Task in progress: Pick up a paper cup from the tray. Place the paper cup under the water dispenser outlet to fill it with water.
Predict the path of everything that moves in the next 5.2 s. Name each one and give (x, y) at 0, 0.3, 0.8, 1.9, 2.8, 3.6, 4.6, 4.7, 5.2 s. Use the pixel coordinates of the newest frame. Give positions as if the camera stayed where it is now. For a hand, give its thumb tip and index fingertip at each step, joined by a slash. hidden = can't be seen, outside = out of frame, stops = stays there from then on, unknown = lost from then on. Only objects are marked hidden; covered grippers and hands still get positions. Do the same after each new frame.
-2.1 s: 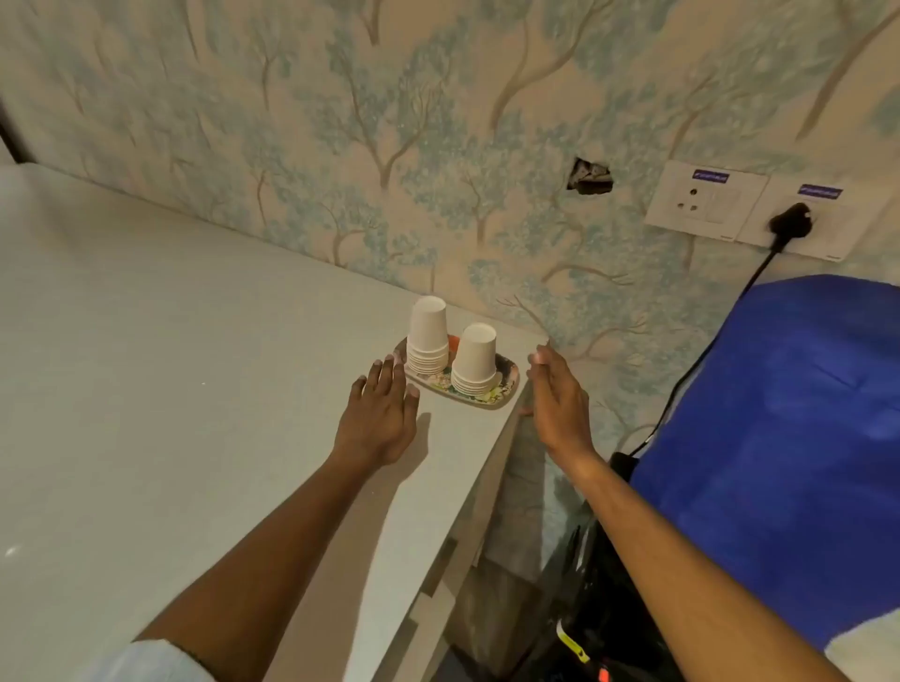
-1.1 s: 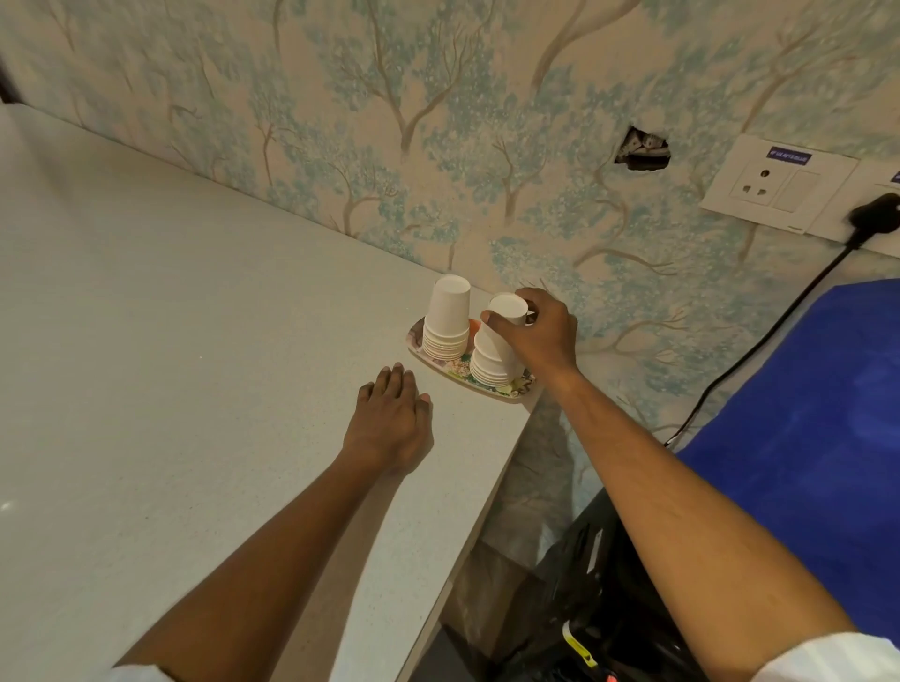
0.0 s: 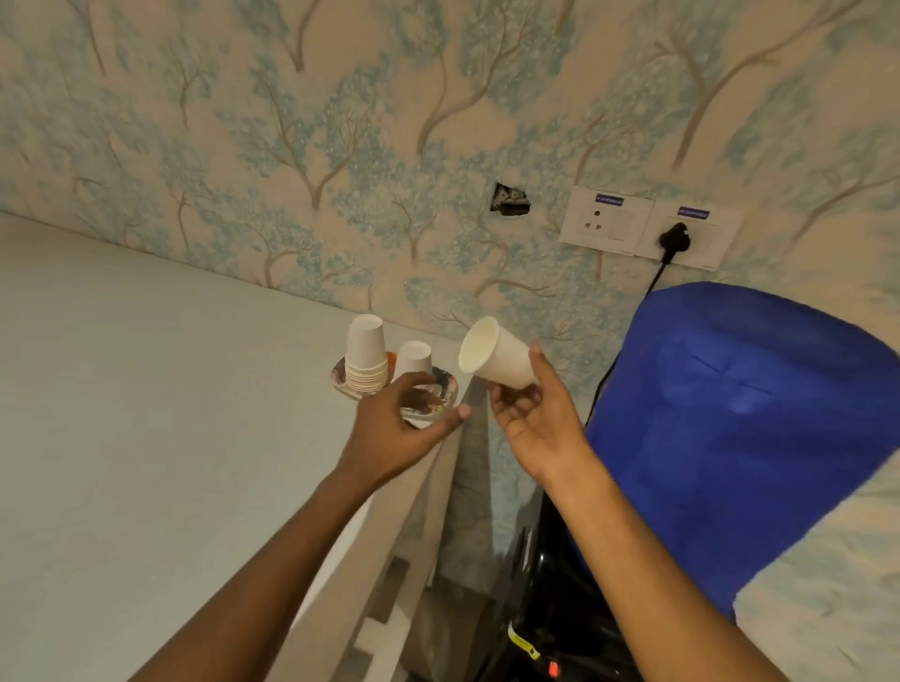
white paper cup: (498, 354) (544, 430) (609, 488) (639, 644) outside outside outside stops
left hand: (467, 411)/(441, 381) (564, 467)/(539, 410) (612, 521)/(594, 454) (586, 649)/(592, 639) outside outside outside outside outside
right hand: (530, 355)/(504, 368) (557, 437)/(515, 439) (575, 521)/(609, 460) (606, 662)/(644, 626) outside outside outside outside outside

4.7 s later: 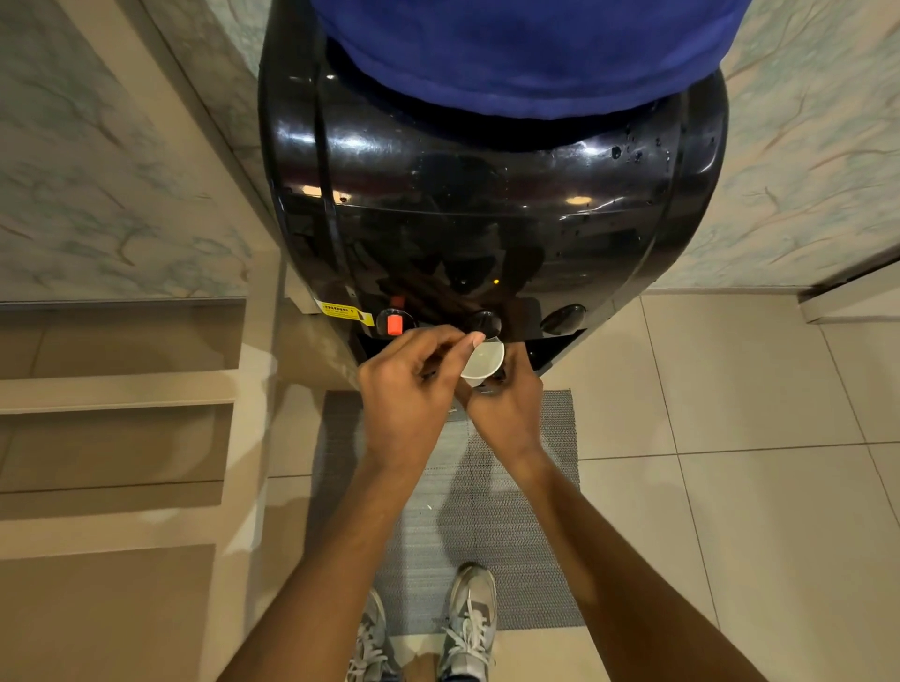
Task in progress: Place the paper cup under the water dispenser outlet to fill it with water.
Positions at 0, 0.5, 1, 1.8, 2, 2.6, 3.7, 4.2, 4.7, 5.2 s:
left hand: (468, 336)/(457, 334) (472, 318)/(453, 343) (470, 319)/(453, 342) (469, 321)/(452, 344) (469, 320)/(452, 345) (471, 320)/(451, 347) (470, 318)/(450, 351) (470, 318)/(450, 350) (470, 317)/(450, 349) (469, 336)/(445, 365)

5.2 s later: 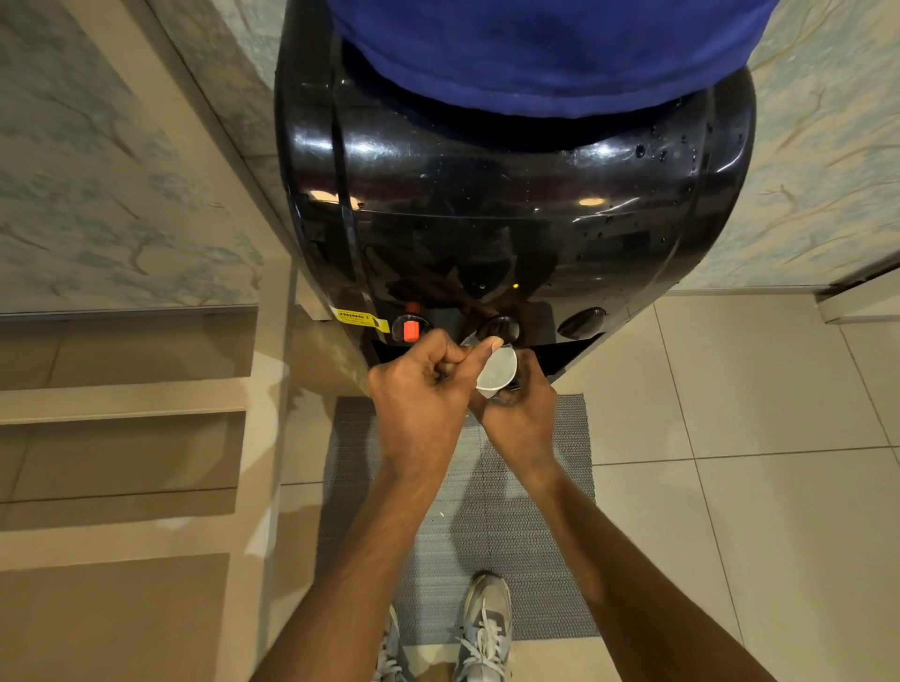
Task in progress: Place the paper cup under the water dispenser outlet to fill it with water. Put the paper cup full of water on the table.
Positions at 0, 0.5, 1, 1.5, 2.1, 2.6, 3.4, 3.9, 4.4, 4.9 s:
white paper cup: (498, 370) (499, 370) (497, 372) (486, 393) (405, 430) hidden hidden hidden hidden hidden
left hand: (486, 342)/(462, 372) (484, 341)/(457, 373) (472, 352)/(450, 377) (391, 362)/(411, 398) (338, 413)/(382, 419) unknown
right hand: (458, 386)/(490, 360) (462, 386)/(491, 360) (461, 385)/(494, 357) (456, 418)/(496, 373) (357, 486)/(410, 397) unknown

